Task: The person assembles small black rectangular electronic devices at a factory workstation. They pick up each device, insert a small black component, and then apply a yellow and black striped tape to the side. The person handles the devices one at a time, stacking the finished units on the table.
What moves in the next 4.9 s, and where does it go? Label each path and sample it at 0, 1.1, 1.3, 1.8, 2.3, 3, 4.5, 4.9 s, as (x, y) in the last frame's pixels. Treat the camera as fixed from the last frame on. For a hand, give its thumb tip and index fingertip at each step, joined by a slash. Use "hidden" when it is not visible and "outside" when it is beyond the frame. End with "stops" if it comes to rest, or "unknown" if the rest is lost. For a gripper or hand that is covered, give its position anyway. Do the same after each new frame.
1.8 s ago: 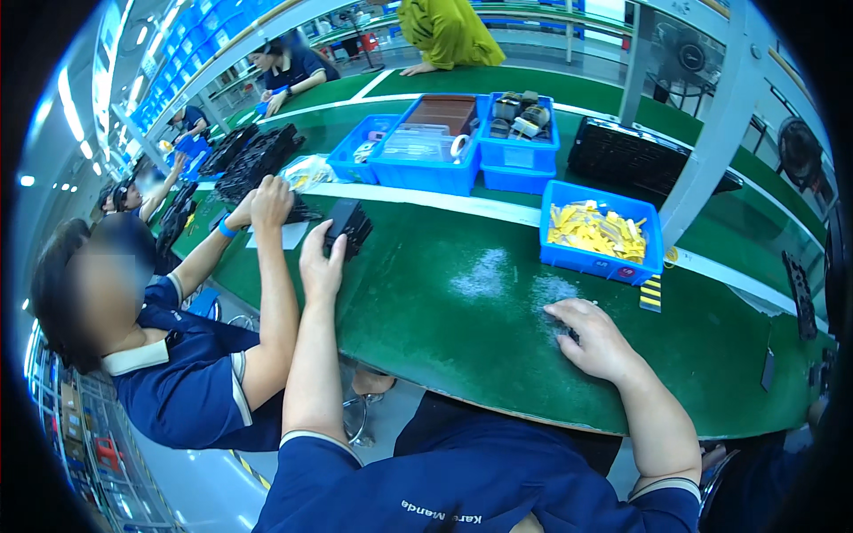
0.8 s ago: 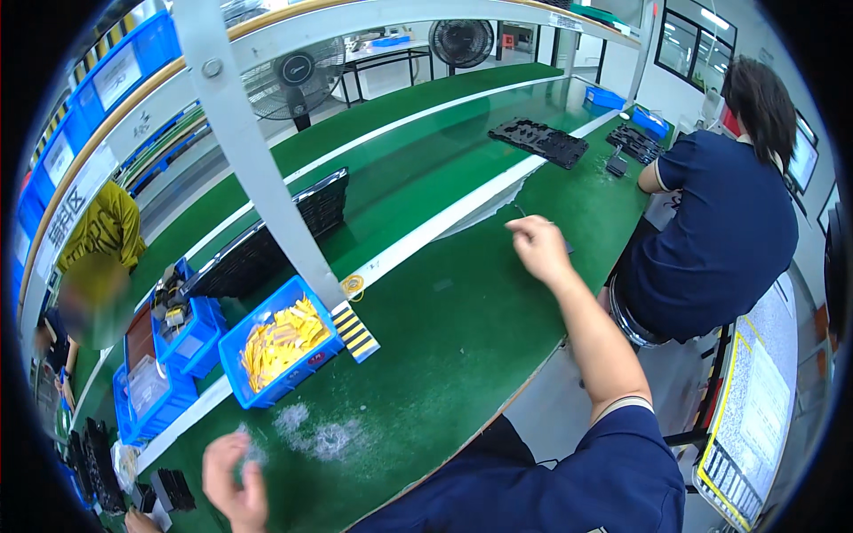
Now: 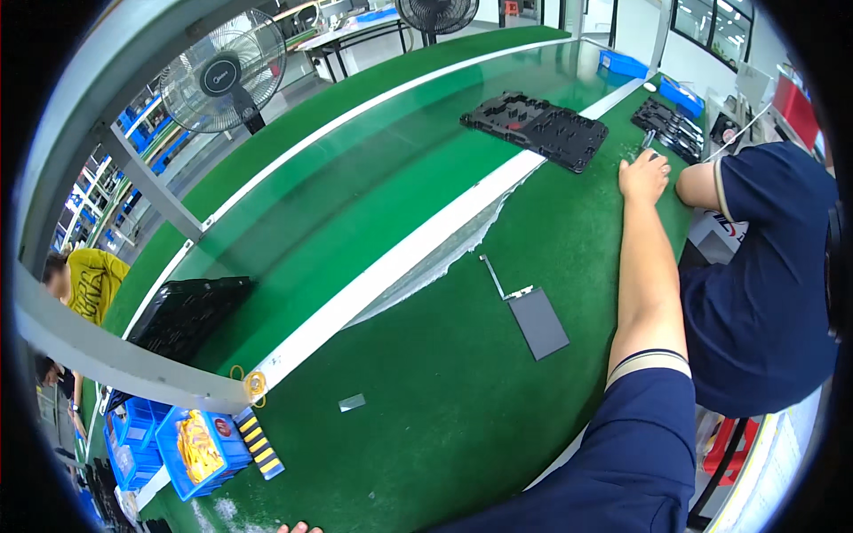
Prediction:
black rectangular device with ribbon cable: hidden (580, 184) (527, 272) (506, 334) outside outside outside outside
yellow and black striped tape sheet: (259, 444) (259, 444) (259, 444) (259, 444) (259, 444) (296, 415) (208, 490) (211, 518)
left hand: outside outside/(336, 532) outside/(338, 528) outside outside outside outside/(265, 530) (240, 532)/(237, 522)
right hand: (627, 163)/(652, 155) (578, 202)/(590, 176) (531, 290)/(543, 251) (506, 358)/(524, 319) outside/(274, 530) (292, 420)/(305, 400) (204, 503)/(199, 490) (213, 523)/(200, 518)

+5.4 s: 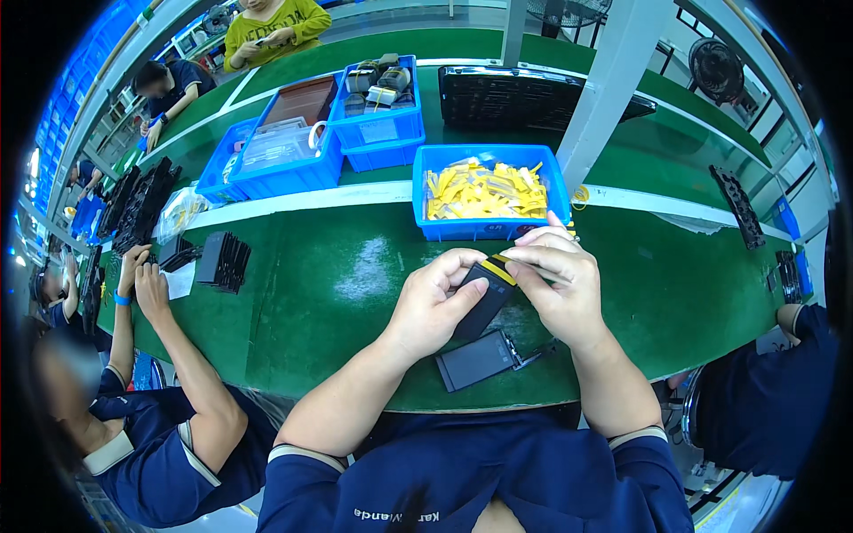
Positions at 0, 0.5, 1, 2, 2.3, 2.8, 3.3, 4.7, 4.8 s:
black rectangular device with ribbon cable: (482, 298) (481, 303) (473, 300) (476, 291) (480, 303) (480, 302) (432, 243) (335, 255) (335, 255)
yellow and black striped tape sheet: (522, 269) (521, 284) (501, 299) (517, 311) (497, 300) (512, 297) (508, 281) (531, 247) (529, 249)
left hand: (482, 284)/(487, 263) (483, 284)/(488, 262) (471, 280)/(480, 256) (474, 280)/(476, 248) (475, 284)/(480, 256) (482, 283)/(479, 257) (427, 242)/(423, 224) (503, 363)/(482, 325) (503, 361)/(487, 328)
right hand: (514, 270)/(508, 256) (509, 280)/(509, 259) (515, 277)/(506, 259) (515, 291)/(512, 276) (516, 287)/(507, 261) (510, 282)/(510, 262) (503, 285)/(512, 274) (517, 256)/(520, 240) (517, 257)/(523, 243)

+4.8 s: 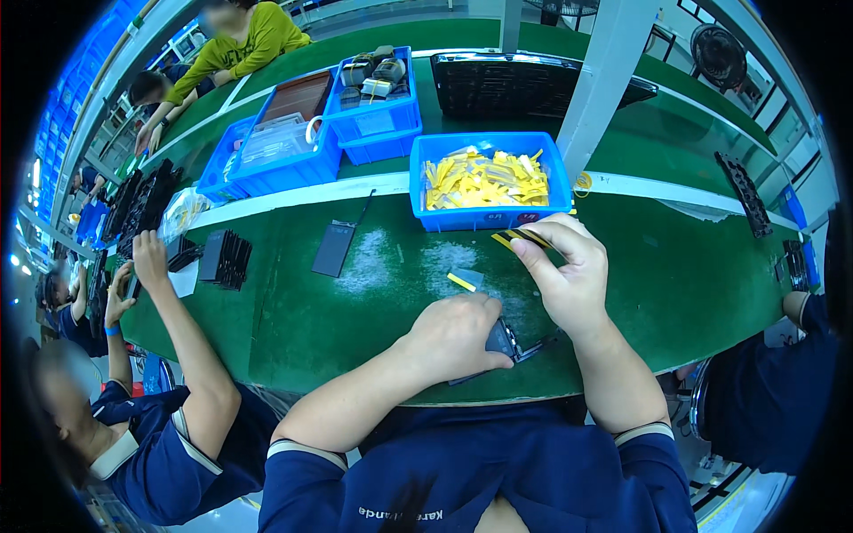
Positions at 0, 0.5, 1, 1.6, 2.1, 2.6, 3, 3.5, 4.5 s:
black rectangular device with ribbon cable: (490, 345) (479, 294) (479, 296) (475, 297) (471, 293) (468, 291) (472, 284) (472, 276) (477, 295)
yellow and black striped tape sheet: (528, 237) (520, 261) (520, 265) (517, 265) (509, 269) (511, 277) (508, 273) (501, 298) (492, 290)
left hand: (505, 353)/(489, 320) (487, 280)/(486, 258) (488, 282)/(488, 261) (484, 284)/(487, 260) (477, 279)/(480, 252) (473, 269)/(473, 246) (476, 276)/(472, 242) (471, 274)/(470, 236) (472, 279)/(474, 249)
right hand: (516, 246)/(522, 232) (507, 265)/(507, 251) (505, 268)/(504, 253) (502, 269)/(502, 253) (506, 268)/(512, 255) (507, 279)/(509, 269) (512, 280)/(511, 269) (503, 285)/(503, 271) (509, 281)/(496, 255)

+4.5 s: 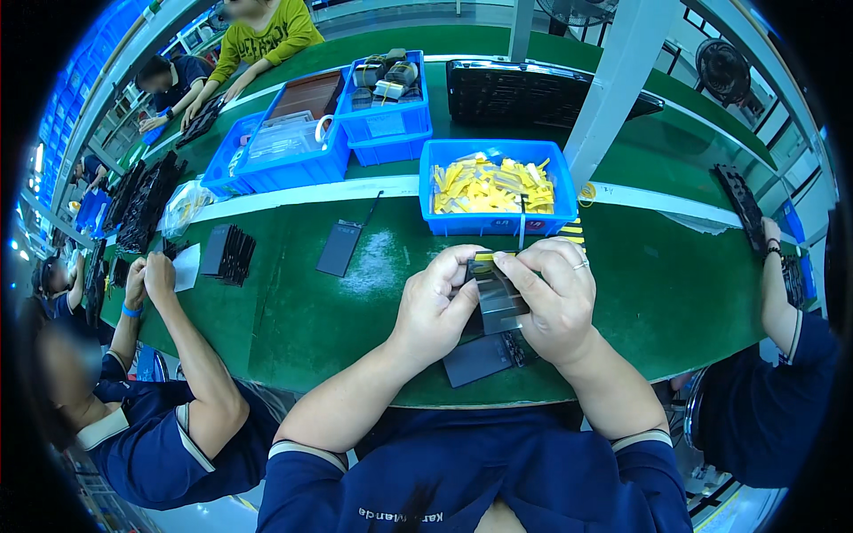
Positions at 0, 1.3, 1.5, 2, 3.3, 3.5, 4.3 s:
black rectangular device with ribbon cable: (485, 297) (341, 252) stops
black rectangular device with ribbon cable: (480, 358) (480, 358) (480, 358) (480, 358) (482, 303) (482, 306) (472, 294)
yellow and black striped tape sheet: (498, 293) (508, 261) (509, 263) (527, 244) (519, 273) (517, 273) (509, 286)
left hand: (479, 282)/(482, 253) (465, 261)/(465, 236) (476, 270)/(480, 249) (501, 349)/(483, 313) (491, 285)/(487, 272) (490, 291)/(490, 272) (477, 274)/(480, 256)
right hand: (515, 285)/(504, 259) (496, 281)/(506, 267) (502, 267)/(505, 253) (521, 252)/(524, 235) (509, 275)/(512, 265) (504, 275)/(511, 267) (504, 291)/(506, 283)

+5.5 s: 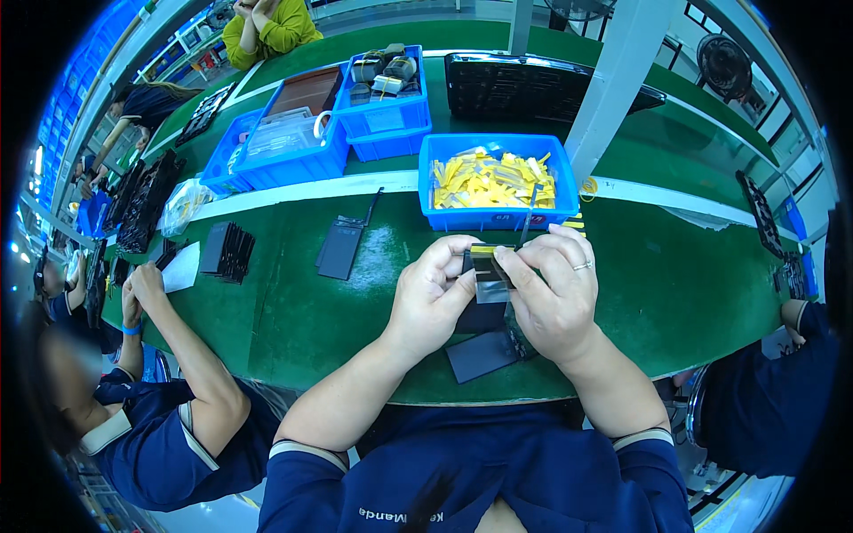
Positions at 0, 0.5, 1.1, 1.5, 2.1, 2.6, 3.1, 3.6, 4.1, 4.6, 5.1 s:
black rectangular device with ribbon cable: (484, 293) (485, 293) (419, 242) (386, 244) (337, 248) stops
black rectangular device with ribbon cable: (484, 354) (484, 354) (484, 354) (484, 354) (484, 354) (498, 349) (487, 296) (487, 297) (480, 294) (478, 289) (480, 284)
yellow and black striped tape sheet: (489, 273) (495, 270) (509, 258) (502, 257) (518, 245) (522, 243) (511, 268) (509, 271) (503, 260) (515, 253) (495, 266)
left hand: (474, 273)/(479, 246) (476, 278)/(474, 252) (412, 225)/(408, 208) (368, 208)/(355, 192) (464, 264)/(463, 249) (502, 358)/(499, 322) (490, 281)/(490, 265) (489, 284)/(489, 269) (483, 281)/(484, 258) (481, 275)/(478, 252) (480, 276)/(478, 246)
right hand: (511, 276)/(505, 254) (510, 275)/(506, 255) (508, 274)/(518, 264) (503, 273)/(509, 261) (519, 250)/(525, 237) (525, 249)/(527, 236) (512, 266)/(513, 259) (509, 269)/(510, 261) (509, 271)/(513, 261) (529, 257)/(533, 250) (511, 280)/(512, 271)

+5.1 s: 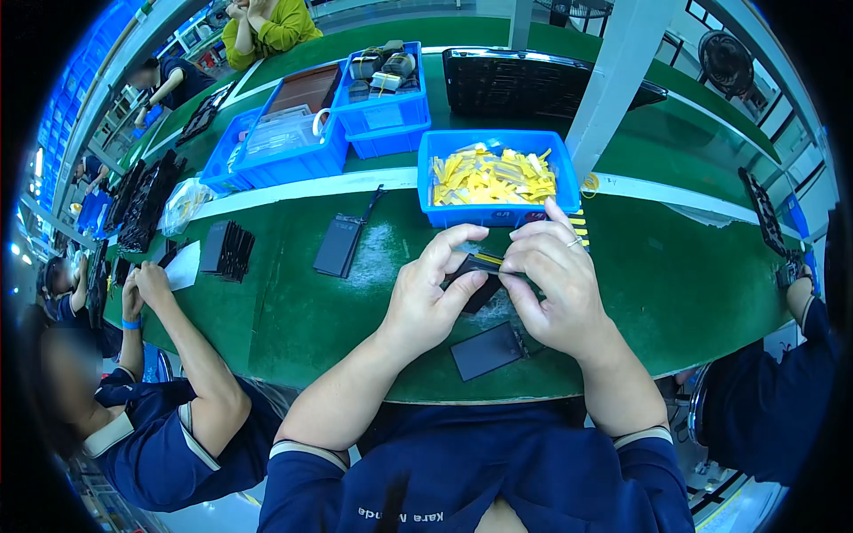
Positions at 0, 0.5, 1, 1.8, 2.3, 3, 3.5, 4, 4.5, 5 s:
black rectangular device with ribbon cable: (480, 282) (485, 292) (484, 287) (481, 282) (404, 238) (332, 245) stops
black rectangular device with ribbon cable: (486, 352) (486, 352) (486, 352) (486, 352) (486, 352) (486, 352) (486, 352) (489, 304) (480, 300) (479, 299)
yellow and black striped tape sheet: (496, 264) (489, 261) (495, 256) (496, 254) (486, 269) (487, 265) (509, 246) (503, 263) (500, 272) (494, 265)
left hand: (481, 274)/(479, 244) (483, 276)/(483, 249) (485, 276)/(482, 251) (480, 275)/(477, 251) (395, 220)/(391, 205) (478, 269)/(482, 249) (485, 291)/(478, 266) (493, 289)/(485, 279) (481, 277)/(487, 265) (482, 277)/(485, 262)
right hand: (512, 278)/(512, 269) (511, 272)/(504, 254) (513, 264)/(517, 254) (510, 265)/(517, 255) (502, 281)/(508, 272) (498, 269)/(503, 258) (517, 251)/(518, 239) (512, 259)/(512, 251) (507, 266)/(505, 259) (501, 266)/(506, 260)

